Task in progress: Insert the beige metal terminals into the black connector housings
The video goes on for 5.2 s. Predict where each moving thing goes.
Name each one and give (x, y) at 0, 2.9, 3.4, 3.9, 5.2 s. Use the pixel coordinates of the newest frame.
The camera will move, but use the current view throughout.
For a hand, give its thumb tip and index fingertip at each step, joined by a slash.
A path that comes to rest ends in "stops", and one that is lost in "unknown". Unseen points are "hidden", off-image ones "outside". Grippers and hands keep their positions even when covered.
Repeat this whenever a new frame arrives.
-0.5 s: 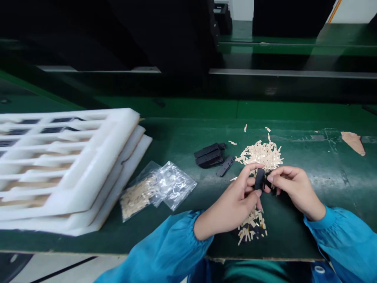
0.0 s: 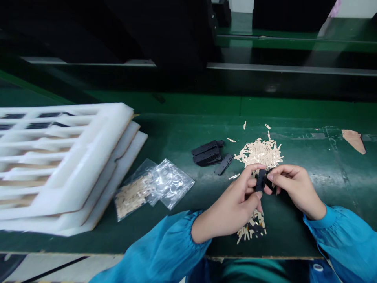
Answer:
black connector housing: (261, 181) hidden hidden (254, 175) (258, 174)

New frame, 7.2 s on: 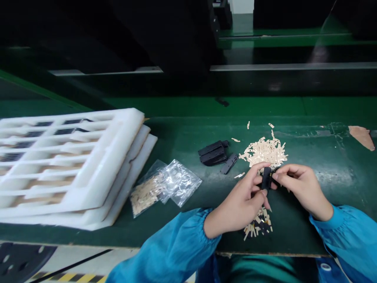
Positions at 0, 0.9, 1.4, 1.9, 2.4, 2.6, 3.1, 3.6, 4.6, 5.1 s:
left hand: (266, 194)/(272, 167) (267, 195)/(272, 168) (266, 194)/(273, 168) (267, 195)/(273, 169) (271, 193)/(270, 168) (270, 188)/(267, 165) (270, 194)/(272, 167) stops

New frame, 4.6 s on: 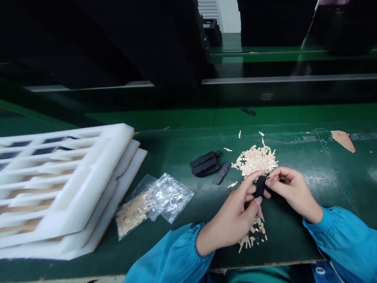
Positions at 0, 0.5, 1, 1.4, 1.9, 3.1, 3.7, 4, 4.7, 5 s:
right hand: (266, 182)/(269, 184) (265, 180)/(270, 184) (257, 185)/(264, 185) (264, 183)/(270, 186) (265, 182)/(271, 187) (264, 181)/(268, 186) (263, 185)/(273, 189) (260, 186)/(263, 190) (263, 188)/(273, 197) (261, 192)/(270, 198)

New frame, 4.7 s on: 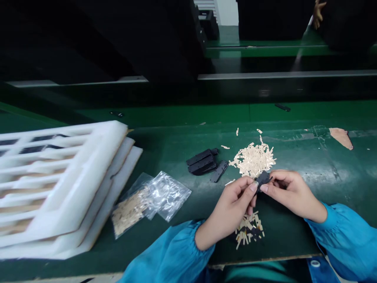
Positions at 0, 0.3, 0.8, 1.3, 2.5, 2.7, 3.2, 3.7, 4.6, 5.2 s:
black connector housing: (262, 181) (260, 185) (261, 186) (261, 187) (262, 204) (257, 193) (262, 186) (260, 185) (258, 179) (259, 183)
left hand: (259, 183)/(254, 198) (262, 187)/(255, 200) (262, 187)/(256, 200) (263, 190)/(255, 202) (264, 200)/(256, 210) (259, 199)/(253, 205) (261, 191)/(260, 203) (257, 190)/(257, 205) (253, 188)/(257, 186) (255, 193)/(259, 184)
right hand: (260, 187)/(270, 195) (259, 191)/(267, 196) (261, 191)/(267, 191) (262, 189)/(269, 192) (267, 178)/(273, 177) (265, 188)/(259, 183) (266, 186)/(263, 185) (264, 185)/(263, 183) (266, 177)/(270, 182) (263, 180)/(267, 188)

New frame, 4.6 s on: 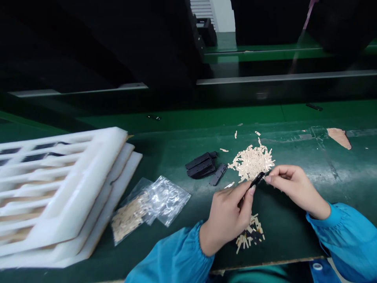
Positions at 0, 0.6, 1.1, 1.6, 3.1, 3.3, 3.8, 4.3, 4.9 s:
black connector housing: (256, 182) (258, 185) (260, 186) (254, 182) (223, 196) (217, 188) (218, 192) (224, 189) (226, 185)
left hand: (251, 190)/(256, 188) (254, 195)/(257, 186) (256, 196)/(259, 187) (254, 189)/(255, 192) (224, 209)/(230, 221) (208, 195)/(213, 204) (217, 194)/(218, 210) (222, 197)/(227, 189) (224, 192)/(234, 178)
right hand: (264, 179)/(268, 184) (261, 182)/(265, 190) (264, 181)/(264, 187) (265, 174)/(266, 176) (221, 191)/(228, 183) (227, 193)/(228, 188) (227, 192)/(230, 204) (231, 188)/(236, 201) (227, 185)/(228, 189)

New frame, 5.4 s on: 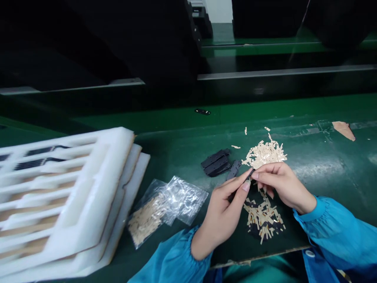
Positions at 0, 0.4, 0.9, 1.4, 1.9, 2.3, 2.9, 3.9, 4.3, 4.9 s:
black connector housing: (249, 178) (251, 180) (253, 178) (250, 175) (242, 180) (259, 152) (290, 102) (290, 102) (290, 102) hidden
left hand: (248, 183)/(253, 169) (250, 188)/(255, 172) (252, 184)/(256, 170) (246, 187)/(251, 169) (239, 192)/(247, 170) (247, 186)/(244, 160) (261, 223)/(261, 208) (269, 168)/(269, 179) (269, 168)/(270, 176) (265, 173)/(270, 168)
right hand: (249, 178)/(252, 182) (252, 178)/(254, 184) (256, 173)/(256, 180) (254, 177)/(254, 181) (250, 180)/(249, 181) (268, 147)/(271, 157) (266, 196)/(263, 192) (274, 177)/(274, 182) (272, 178)/(270, 183) (274, 174)/(272, 179)

